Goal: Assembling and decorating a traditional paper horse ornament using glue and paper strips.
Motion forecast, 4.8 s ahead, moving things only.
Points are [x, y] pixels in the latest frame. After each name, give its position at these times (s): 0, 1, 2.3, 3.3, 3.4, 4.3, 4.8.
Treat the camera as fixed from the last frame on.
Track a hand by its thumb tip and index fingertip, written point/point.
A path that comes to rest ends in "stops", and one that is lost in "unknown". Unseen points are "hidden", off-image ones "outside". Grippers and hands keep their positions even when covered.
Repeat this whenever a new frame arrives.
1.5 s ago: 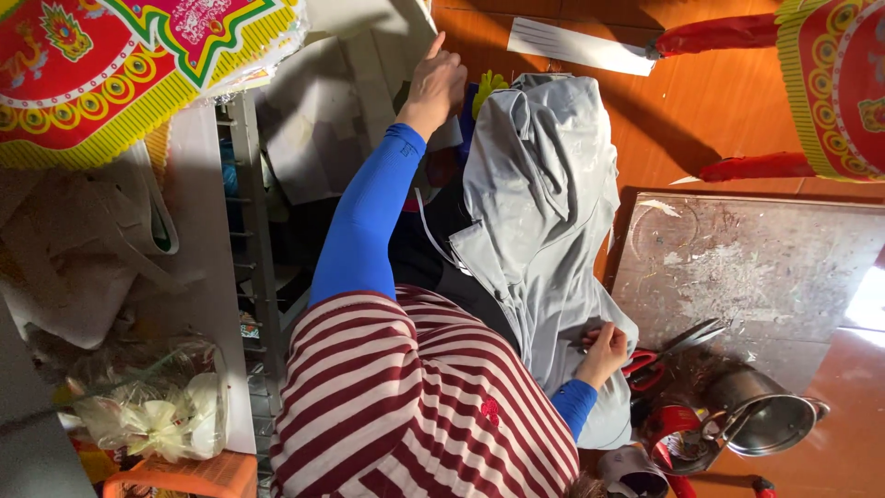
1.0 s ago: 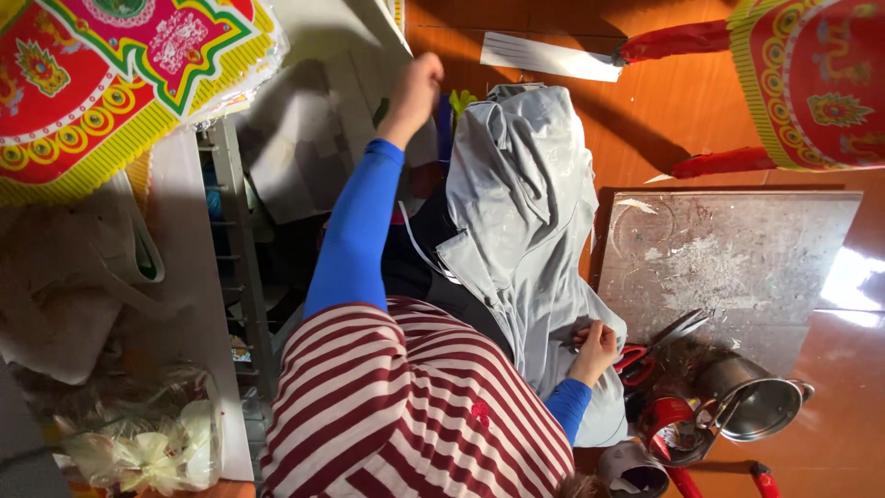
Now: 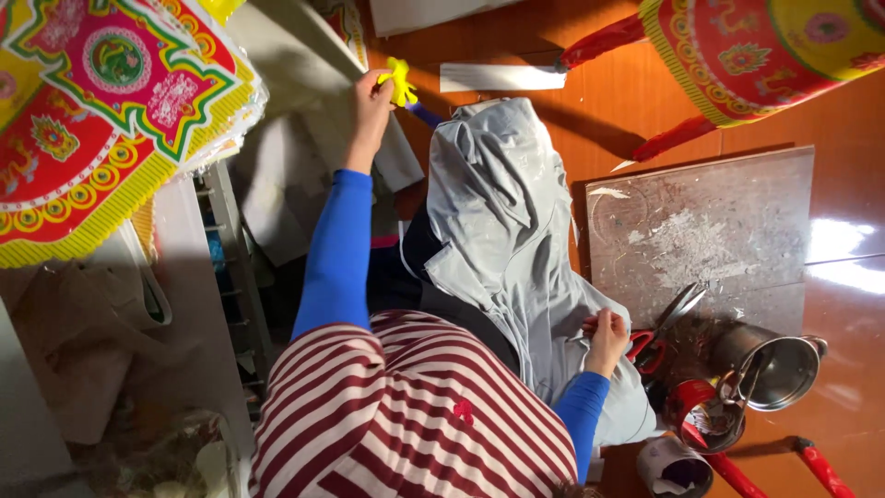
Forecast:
yellow paper flower: [398, 83] [710, 365] [663, 383] stops
blue scalloped paper strip: [426, 115] [663, 296] [686, 310] [668, 299] [693, 296] outside outside
left hand: [395, 85]/[394, 75] [638, 265]/[636, 259] [359, 161]/[354, 138] [610, 244]/[611, 236] [614, 238]/[620, 228] outside outside
right hand: [608, 304]/[600, 308] [672, 355]/[689, 357] [686, 321]/[684, 313] [680, 336]/[683, 323] [716, 345]/[721, 335] outside outside

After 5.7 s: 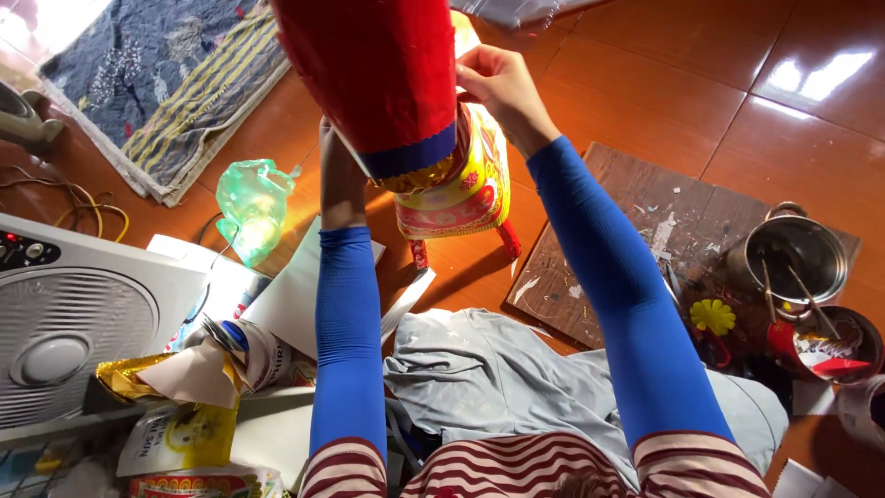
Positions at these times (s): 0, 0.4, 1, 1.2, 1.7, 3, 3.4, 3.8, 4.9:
blue scalloped paper strip: [411, 155] [393, 152] [401, 137] [401, 131] [406, 127] [395, 118] [391, 118] [390, 113] hidden
left hand: [357, 102]/[361, 91] [373, 97]/[381, 86] [344, 74]/[356, 64] [358, 65]/[370, 61] [369, 72]/[377, 71] [353, 111]/[373, 86] [349, 116]/[355, 77] [356, 106]/[361, 70] [440, 277]/[439, 271]
right hand: [454, 62]/[455, 70] [437, 67]/[437, 75] [453, 81]/[446, 80] [455, 79]/[448, 81] [453, 82]/[449, 81] [472, 71]/[429, 74] [472, 74]/[439, 65] [470, 71]/[441, 62] [619, 316]/[617, 340]

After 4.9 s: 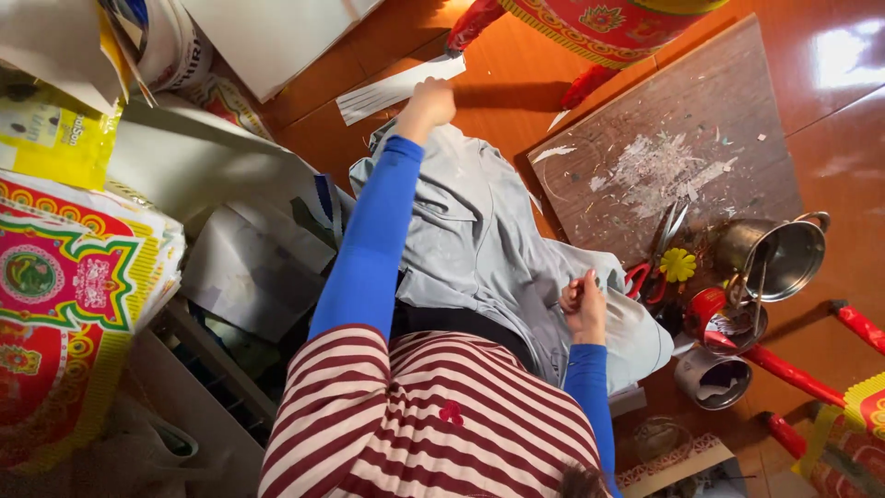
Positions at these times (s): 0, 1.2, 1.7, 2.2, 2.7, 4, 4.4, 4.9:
white fringed paper strip: hidden [374, 96] [475, 107] [572, 233] [475, 257] [631, 244] [618, 245] [619, 243]
white fringed paper strip: hidden [370, 109] [482, 105] [563, 227] [704, 252] [685, 242] [702, 295] [735, 273]
left hand: [443, 101]/[444, 91] [451, 72]/[450, 70] [510, 111]/[509, 106] [584, 216]/[585, 202] [511, 220]/[501, 207] [645, 232]/[651, 226] [647, 228]/[650, 225] [632, 236]/[640, 230]
right hand: [594, 265]/[576, 283] [562, 266]/[543, 277] [544, 245]/[533, 250] [603, 230]/[607, 220] [727, 259]/[728, 257] [709, 260]/[728, 246] [669, 256]/[682, 248] [684, 258]/[694, 250]

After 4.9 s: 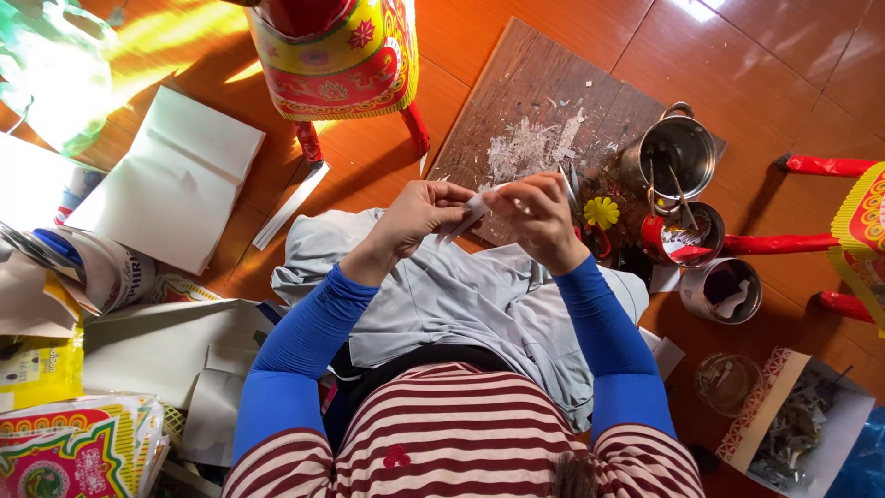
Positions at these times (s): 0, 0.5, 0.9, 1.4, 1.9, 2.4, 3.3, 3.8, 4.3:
white fringed paper strip: [462, 221] [445, 199] [244, 106] [275, 133] [266, 102] [256, 69] [266, 61] [274, 69] [126, 53]
white fringed paper strip: [564, 187] [483, 186] [458, 157] [395, 85] [352, 31] [375, 73] [363, 36] [368, 52] outside
left hand: [467, 210]/[477, 201] [445, 188]/[455, 176] [245, 97]/[235, 69] outside outside outside outside outside [333, 163]/[321, 147]
right hand: [496, 204]/[487, 195] [484, 205]/[472, 196] [454, 127]/[444, 117] outside outside outside outside outside [501, 187]/[502, 179]

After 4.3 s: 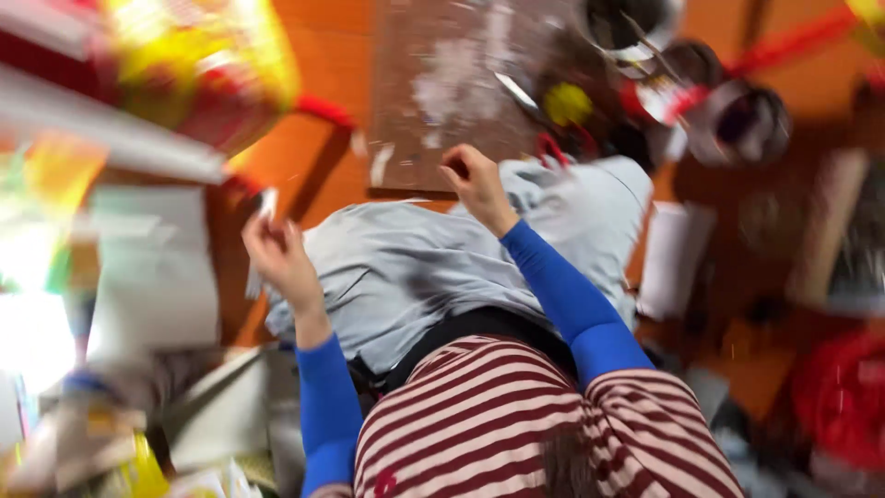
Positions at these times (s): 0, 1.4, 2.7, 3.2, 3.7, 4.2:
small round gold paper cutout: hidden hidden hidden hidden [679, 60] [395, 194]
small round gold paper cutout: hidden hidden hidden hidden [679, 60] [400, 190]
left hand: [279, 223]/[259, 215] [398, 213]/[399, 203] [400, 232]/[400, 221] [409, 231]/[409, 222] [407, 229]/[407, 218] [390, 201]/[393, 191]
right hand: [451, 162]/[447, 154] [637, 80]/[640, 78] [638, 81]/[644, 83] [643, 66]/[645, 67] [675, 67]/[675, 72] [403, 197]/[407, 201]

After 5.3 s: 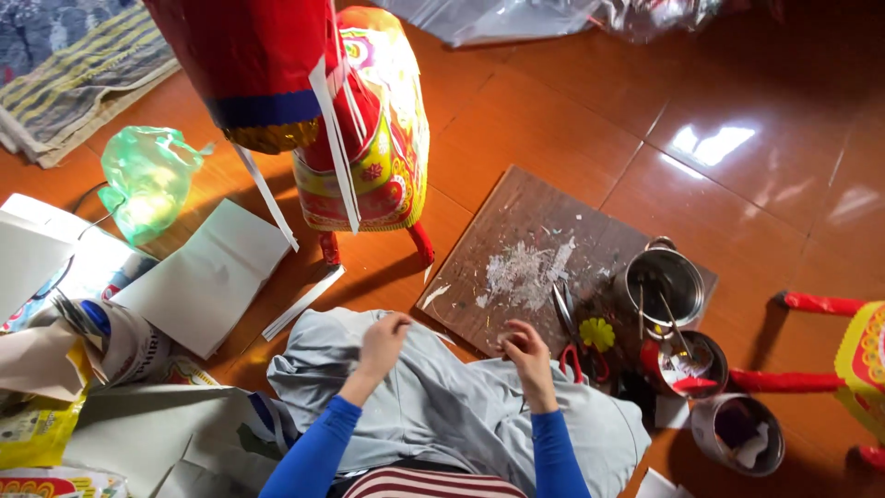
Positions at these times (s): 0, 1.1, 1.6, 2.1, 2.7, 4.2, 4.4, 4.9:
small round gold paper cutout: hidden hidden hidden hidden [416, 262] [238, 99] [257, 76] [254, 73]
small round gold paper cutout: [506, 339] [650, 276] [633, 272] [527, 268] [413, 258] [400, 70] [372, 73] [381, 69]
left hand: [406, 322]/[407, 318] [359, 312]/[360, 308] [366, 313]/[367, 309] [407, 288]/[410, 282] [412, 273]/[423, 259] [247, 132]/[230, 103] [263, 99]/[238, 64] [297, 124]/[258, 75]
right hand: [504, 341]/[503, 325] [657, 273]/[658, 270] [637, 271]/[636, 267] [541, 277]/[536, 266] [428, 280]/[407, 261] [417, 81]/[421, 68] [382, 79]/[380, 69] [389, 79]/[390, 68]

